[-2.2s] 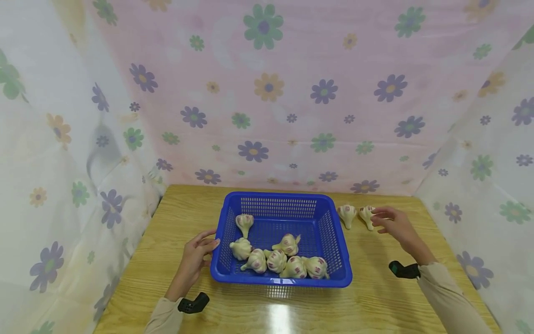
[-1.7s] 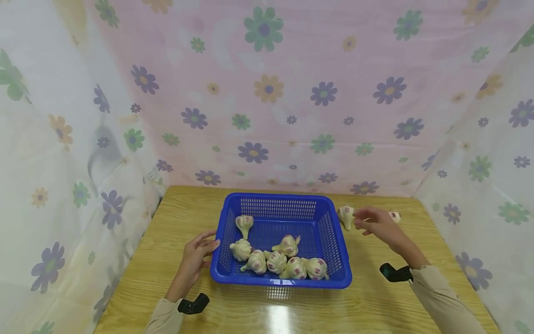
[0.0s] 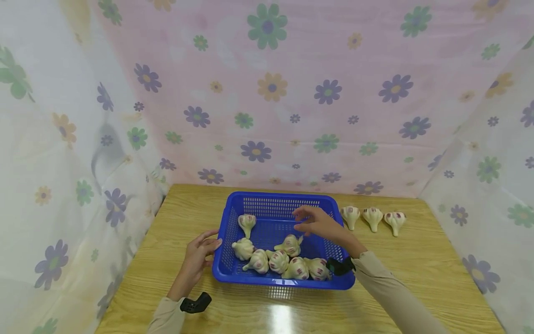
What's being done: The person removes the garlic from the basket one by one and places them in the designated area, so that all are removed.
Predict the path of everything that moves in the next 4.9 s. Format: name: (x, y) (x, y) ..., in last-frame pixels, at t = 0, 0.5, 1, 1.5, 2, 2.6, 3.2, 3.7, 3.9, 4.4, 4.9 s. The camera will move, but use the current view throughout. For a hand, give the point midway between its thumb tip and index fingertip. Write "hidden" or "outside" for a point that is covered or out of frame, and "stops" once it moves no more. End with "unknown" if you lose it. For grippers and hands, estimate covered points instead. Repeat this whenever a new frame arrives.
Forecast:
white garlic bulb: (247, 223) (247, 223) (247, 223) (246, 223) (246, 225) (251, 223) (263, 220) (272, 219) (275, 219) (285, 219) (296, 218)
right hand: (300, 222) (281, 218) (264, 217) (254, 217) (251, 221) (256, 218) (268, 215) (278, 214) (282, 214) (292, 213) (305, 212)

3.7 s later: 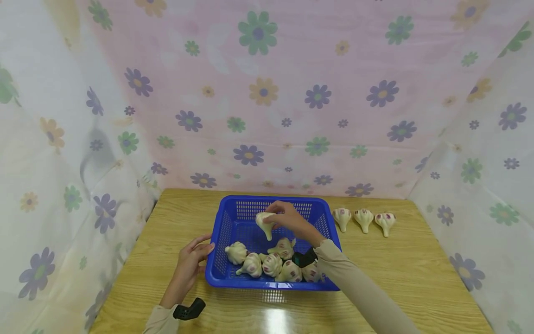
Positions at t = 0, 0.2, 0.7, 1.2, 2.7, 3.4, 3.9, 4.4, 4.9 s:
white garlic bulb: (264, 222) (268, 222) (278, 221) (289, 220) (334, 215) (356, 217) (373, 218) (386, 220) (396, 219)
right hand: (271, 216) (275, 216) (285, 215) (297, 214) (345, 208) (369, 210) (386, 211) (397, 212) (405, 212)

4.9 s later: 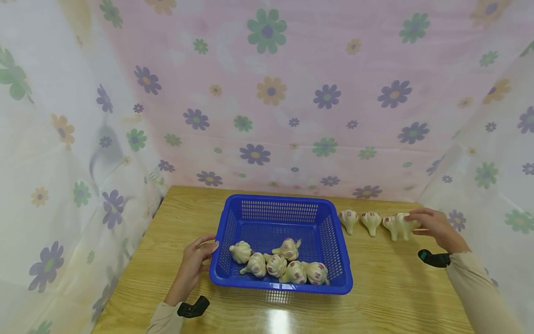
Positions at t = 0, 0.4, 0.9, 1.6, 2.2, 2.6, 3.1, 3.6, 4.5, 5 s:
white garlic bulb: (406, 224) (412, 223) (417, 227) (412, 231) stops
right hand: (414, 216) (418, 217) (427, 222) (423, 224) (432, 226) (422, 223) (395, 219) (375, 221) (347, 231) (335, 237)

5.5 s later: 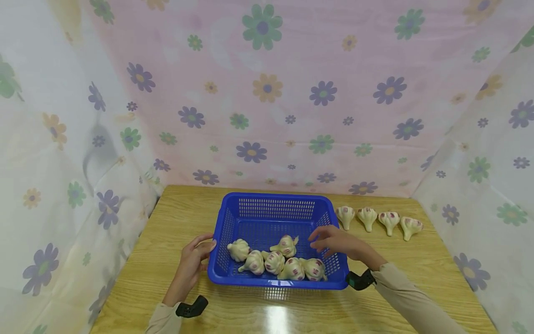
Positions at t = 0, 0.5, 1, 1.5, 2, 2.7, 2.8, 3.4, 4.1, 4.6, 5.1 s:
white garlic bulb: (315, 269) (315, 269) (314, 270) (313, 265) (314, 248) (330, 234) (332, 233) (344, 231) (353, 232) (356, 230) (359, 234)
right hand: (318, 244) (312, 259) (313, 267) (312, 262) (317, 250) (334, 236) (335, 235) (349, 233) (362, 230) stops

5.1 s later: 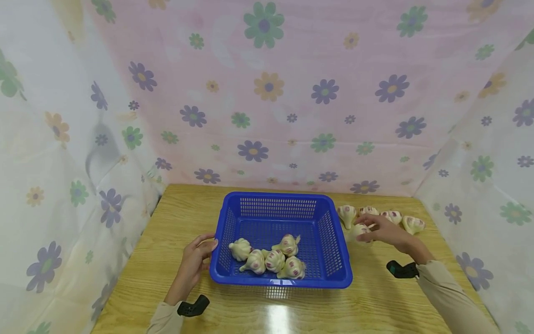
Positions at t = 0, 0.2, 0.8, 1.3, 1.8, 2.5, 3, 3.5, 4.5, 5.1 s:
right hand: (364, 230) (360, 232) (357, 237) (358, 237) (363, 233) (365, 218) (346, 218) (332, 225) (308, 233) (297, 243)

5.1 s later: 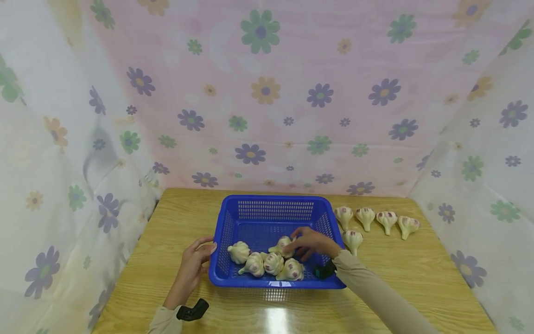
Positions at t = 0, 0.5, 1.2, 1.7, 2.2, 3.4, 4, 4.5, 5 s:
white garlic bulb: (285, 246) (281, 244) (280, 242) (280, 240) (279, 242) (297, 227) (305, 224) (319, 221) (331, 223)
right hand: (295, 245) (289, 244) (286, 243) (288, 238) (288, 239) (308, 222) (317, 219) (332, 216) (342, 216)

